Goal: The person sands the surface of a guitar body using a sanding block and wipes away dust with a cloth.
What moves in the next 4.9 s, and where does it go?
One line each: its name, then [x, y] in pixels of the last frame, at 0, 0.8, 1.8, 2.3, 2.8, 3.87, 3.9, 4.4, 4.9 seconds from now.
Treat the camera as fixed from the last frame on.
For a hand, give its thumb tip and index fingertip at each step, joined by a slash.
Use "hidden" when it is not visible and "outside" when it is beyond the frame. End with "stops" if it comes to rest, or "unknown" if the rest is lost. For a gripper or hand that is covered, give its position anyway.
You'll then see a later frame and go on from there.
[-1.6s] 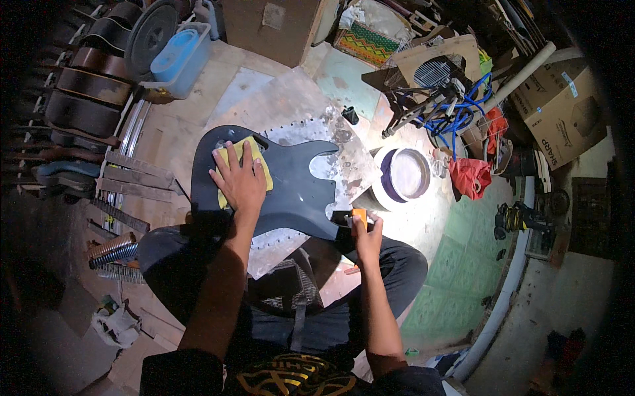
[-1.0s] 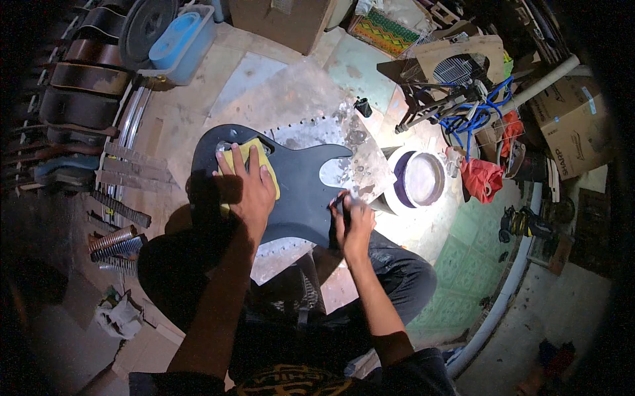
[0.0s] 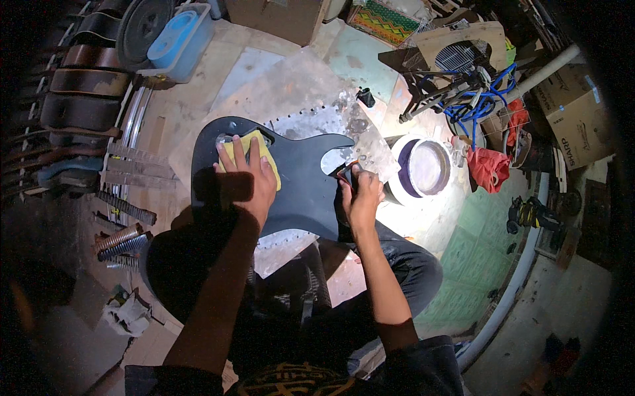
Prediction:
dark grey guitar body: [281, 182] [278, 183] [266, 179] stops
yellow cloth: [251, 162] [247, 164] [338, 182] [305, 148] [297, 200] [216, 174] [218, 174] [251, 163] [221, 164]
sanding block with orange sandpaper: [346, 174] [344, 189] [406, 220] [405, 219] [399, 214] [386, 207] [385, 207] [381, 205] [389, 212]
left hand: [262, 163]/[254, 140] [261, 162]/[252, 139] [346, 184]/[356, 171] [302, 143]/[312, 130] [302, 199]/[304, 177] [236, 161]/[223, 142] [238, 160]/[224, 140] [266, 160]/[260, 137] [286, 183]/[260, 155]
right hand: [344, 184]/[355, 168] [336, 197]/[346, 182] [403, 218]/[412, 209] [403, 218]/[411, 207] [395, 214]/[404, 200] [380, 206]/[391, 194] [380, 206]/[390, 194] [375, 207]/[387, 192] [385, 211]/[397, 197]

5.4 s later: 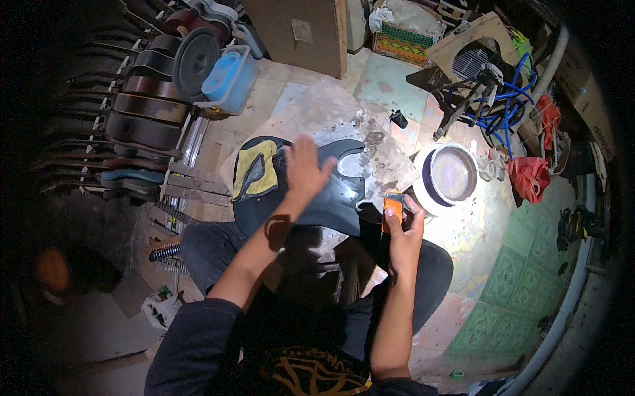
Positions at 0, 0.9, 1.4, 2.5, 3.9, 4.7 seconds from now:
sanding block with orange sandpaper: [394, 209] [392, 212] [382, 207] [394, 203] [405, 205] [407, 211]
left hand: [333, 162]/[309, 137] [344, 186]/[339, 158] [335, 202]/[326, 172] [313, 231]/[296, 207] [361, 222]/[349, 193] [374, 212]/[371, 181]
right hand: [389, 209]/[404, 198] [386, 209]/[401, 198] [376, 206]/[390, 194] [386, 201]/[402, 190] [398, 202]/[410, 195] [402, 208]/[414, 200]

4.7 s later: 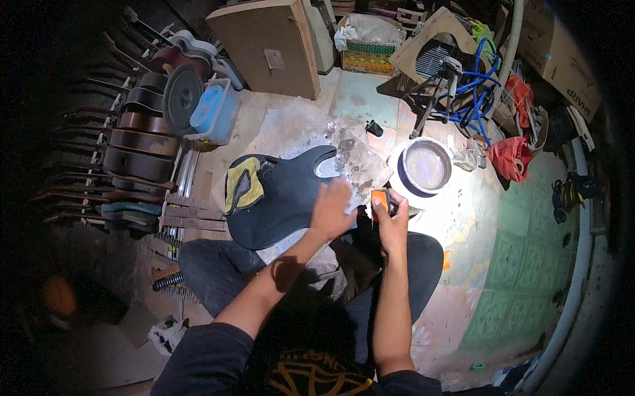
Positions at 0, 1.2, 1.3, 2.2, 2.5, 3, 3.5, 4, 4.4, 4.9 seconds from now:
sanding block with orange sandpaper: [381, 202] [374, 199] [377, 201] [372, 202] [369, 202] [367, 201] [365, 201] [362, 205] [347, 210] [351, 207]
left hand: [355, 212]/[348, 184] [331, 246]/[315, 218] [325, 245]/[311, 217] [295, 242]/[266, 240] [241, 373]/[249, 347] outside outside [292, 392]/[300, 383] [347, 238]/[338, 221] [343, 234]/[340, 228]
right hand: [375, 199]/[388, 192] [365, 197]/[378, 189] [369, 199]/[383, 192] [386, 193]/[366, 185] [379, 194]/[367, 187] [376, 192]/[368, 188] [373, 191]/[367, 187] [375, 192]/[363, 187] [358, 199]/[352, 182] [351, 201]/[353, 187]

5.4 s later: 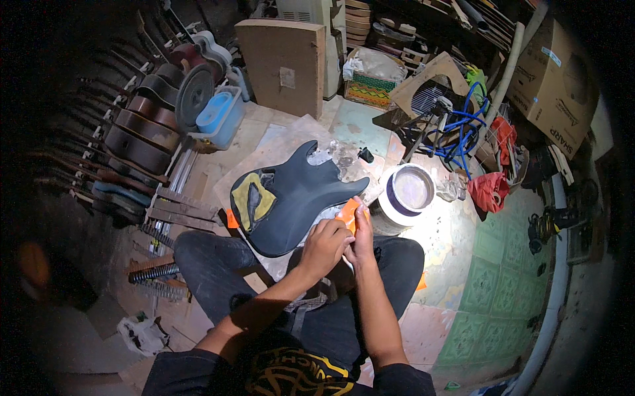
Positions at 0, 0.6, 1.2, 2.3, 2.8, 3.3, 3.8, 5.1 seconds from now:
yellow cloth: [253, 200] [253, 200] [253, 200] [248, 204] [247, 205] [252, 212] [248, 215] [249, 217]
sanding block with orange sandpaper: [348, 214] [334, 222] [334, 220] [420, 198] [401, 182] [308, 229] [304, 235] [314, 230]
left hand: [351, 243]/[348, 236] [331, 228]/[326, 210] [333, 218]/[327, 207] [275, 189]/[257, 172] [277, 193]/[257, 176] [287, 203]/[267, 186] stops
right hand: [361, 206]/[352, 197] [340, 213]/[337, 197] [337, 216]/[335, 201] [416, 201]/[422, 193] [392, 185]/[402, 180] [311, 233]/[316, 227] [309, 243]/[311, 238] [318, 234]/[321, 229]

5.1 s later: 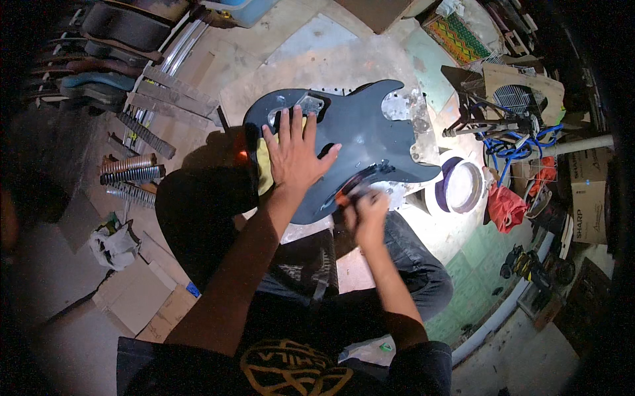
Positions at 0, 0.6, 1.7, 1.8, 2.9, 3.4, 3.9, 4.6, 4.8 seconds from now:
sanding block with orange sandpaper: [351, 195] [344, 198] [376, 177] [333, 210] [374, 189] [342, 210] [406, 183] [354, 195] [345, 200]
right hand: [354, 203]/[359, 198] [353, 202]/[357, 199] [370, 189]/[377, 190] [353, 205]/[358, 203] [365, 203]/[367, 203] [360, 209]/[364, 211] [389, 188]/[396, 189] [364, 196]/[368, 196] [357, 200]/[364, 198]

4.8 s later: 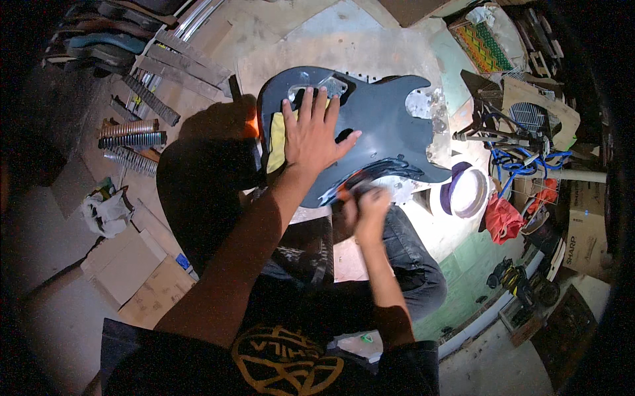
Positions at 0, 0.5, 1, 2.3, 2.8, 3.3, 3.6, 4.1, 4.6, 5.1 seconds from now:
sanding block with orange sandpaper: [353, 188] [368, 173] [347, 179] [374, 167] [399, 171] [324, 208] [320, 214] [385, 179] [347, 190] [425, 182]
right hand: [366, 190]/[373, 189] [361, 185]/[367, 178] [357, 189]/[362, 184] [387, 179]/[393, 175] [378, 183]/[385, 183] [345, 210]/[346, 205] [338, 215]/[343, 208] [374, 195]/[378, 194] [367, 196]/[368, 194] [410, 187]/[415, 190]

